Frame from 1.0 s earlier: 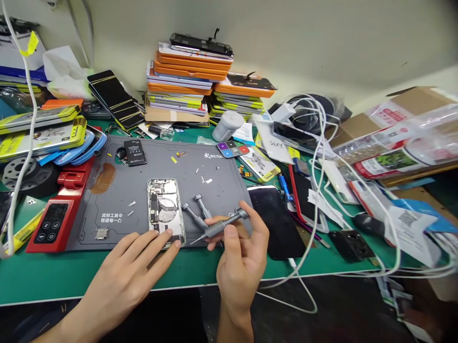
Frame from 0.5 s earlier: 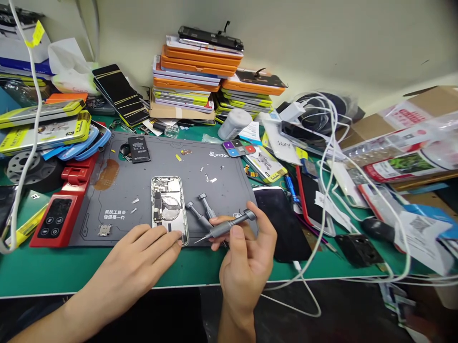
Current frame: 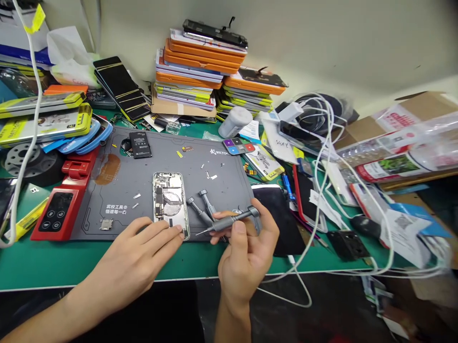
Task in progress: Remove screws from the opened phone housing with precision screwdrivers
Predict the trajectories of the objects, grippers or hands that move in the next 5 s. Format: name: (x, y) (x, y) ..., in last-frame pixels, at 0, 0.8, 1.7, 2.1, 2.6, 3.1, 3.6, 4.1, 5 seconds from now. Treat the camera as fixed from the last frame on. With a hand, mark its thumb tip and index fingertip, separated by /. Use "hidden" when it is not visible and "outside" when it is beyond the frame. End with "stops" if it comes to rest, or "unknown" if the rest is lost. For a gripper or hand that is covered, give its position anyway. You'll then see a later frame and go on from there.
gray precision screwdriver: (228, 222) (130, 172) (165, 164) (214, 234) (206, 224) (209, 223) (206, 223) (203, 225) (231, 236)
left hand: (168, 247)/(185, 238) (174, 266)/(179, 240) (168, 256)/(178, 235) (175, 254)/(181, 234) (172, 250)/(184, 234) stops
right hand: (238, 222)/(250, 202) (121, 174)/(136, 167) (164, 159)/(171, 141) (222, 227)/(229, 202) (213, 220)/(217, 197) (216, 222)/(221, 197) (213, 221)/(219, 197) (208, 223)/(214, 198) (217, 243)/(251, 231)

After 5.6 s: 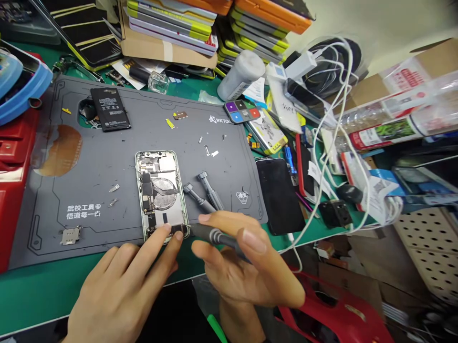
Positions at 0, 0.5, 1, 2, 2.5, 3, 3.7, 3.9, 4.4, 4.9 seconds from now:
gray precision screwdriver: (220, 238) (217, 240) (226, 241) (228, 252) (230, 250) (210, 248) (180, 246) (178, 250) (186, 248) (259, 259)
left hand: (156, 260)/(177, 236) (166, 257)/(178, 235) (169, 257)/(178, 238) (171, 259)/(177, 238) (168, 258)/(177, 238) (168, 260)/(177, 239) (162, 263)/(167, 255) (166, 264)/(172, 244) (164, 262)/(173, 242) (172, 258)/(176, 233)
right hand: (205, 243)/(255, 233) (227, 242)/(266, 238) (206, 240)/(289, 248) (214, 255)/(265, 226) (214, 255)/(272, 227) unknown

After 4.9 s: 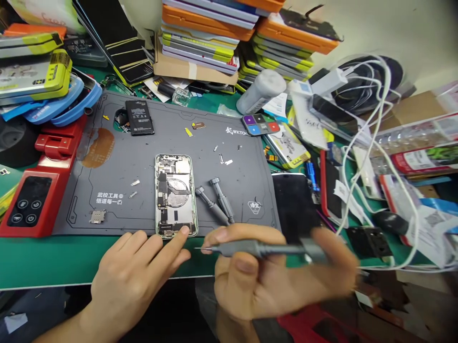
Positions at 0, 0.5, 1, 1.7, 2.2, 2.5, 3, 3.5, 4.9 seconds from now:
gray precision screwdriver: (259, 249) (232, 246) (228, 243) (229, 241) (225, 240) (227, 240) (224, 236) (224, 237) hidden
left hand: (180, 248)/(186, 227) (177, 248)/(183, 231) (177, 247)/(181, 234) (178, 249)/(184, 230) (177, 248)/(182, 234) (176, 248)/(184, 232) (175, 249)/(181, 232) (175, 251)/(182, 231) (176, 258)/(184, 239)
right hand: (226, 239)/(290, 223) (215, 252)/(271, 232) (213, 249)/(262, 226) (216, 248)/(263, 223) (214, 246)/(258, 221) (215, 245)/(262, 221) (215, 242)/(257, 217) (214, 245)/(258, 215) unknown

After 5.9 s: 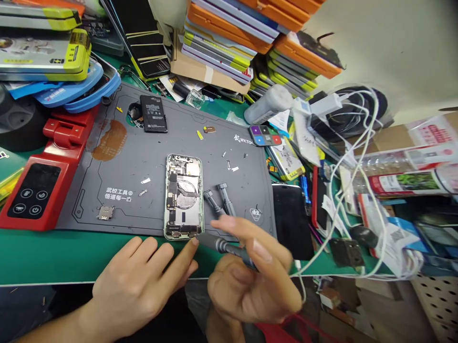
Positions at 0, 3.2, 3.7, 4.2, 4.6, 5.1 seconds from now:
gray precision screwdriver: (223, 246) hidden (248, 258) (249, 252) (249, 247) (244, 243)

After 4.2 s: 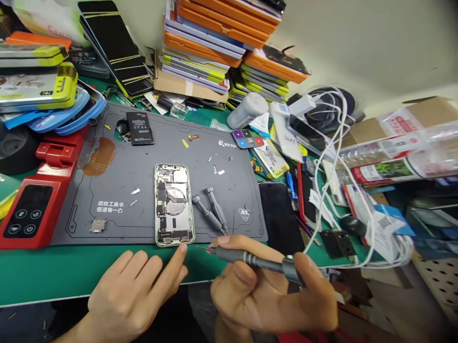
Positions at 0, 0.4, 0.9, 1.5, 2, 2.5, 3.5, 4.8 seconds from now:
gray precision screwdriver: (228, 253) (228, 248) (225, 245) (229, 247) (229, 248) (231, 248) (235, 256) (220, 249)

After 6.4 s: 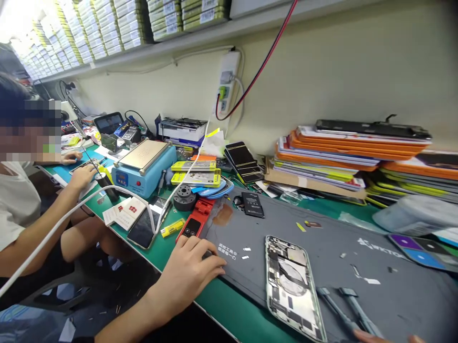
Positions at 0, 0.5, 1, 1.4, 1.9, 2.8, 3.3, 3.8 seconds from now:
small square silver metal phone part: hidden hidden (220, 260) (222, 263) (222, 264) (286, 286) (284, 282) (278, 286)
left hand: (225, 268)/(223, 264) (222, 272)/(226, 269) (222, 269)/(228, 266) (218, 264)/(225, 265) (216, 264)/(222, 261) (280, 293)/(291, 291) (273, 288)/(287, 285) (257, 298)/(283, 288)

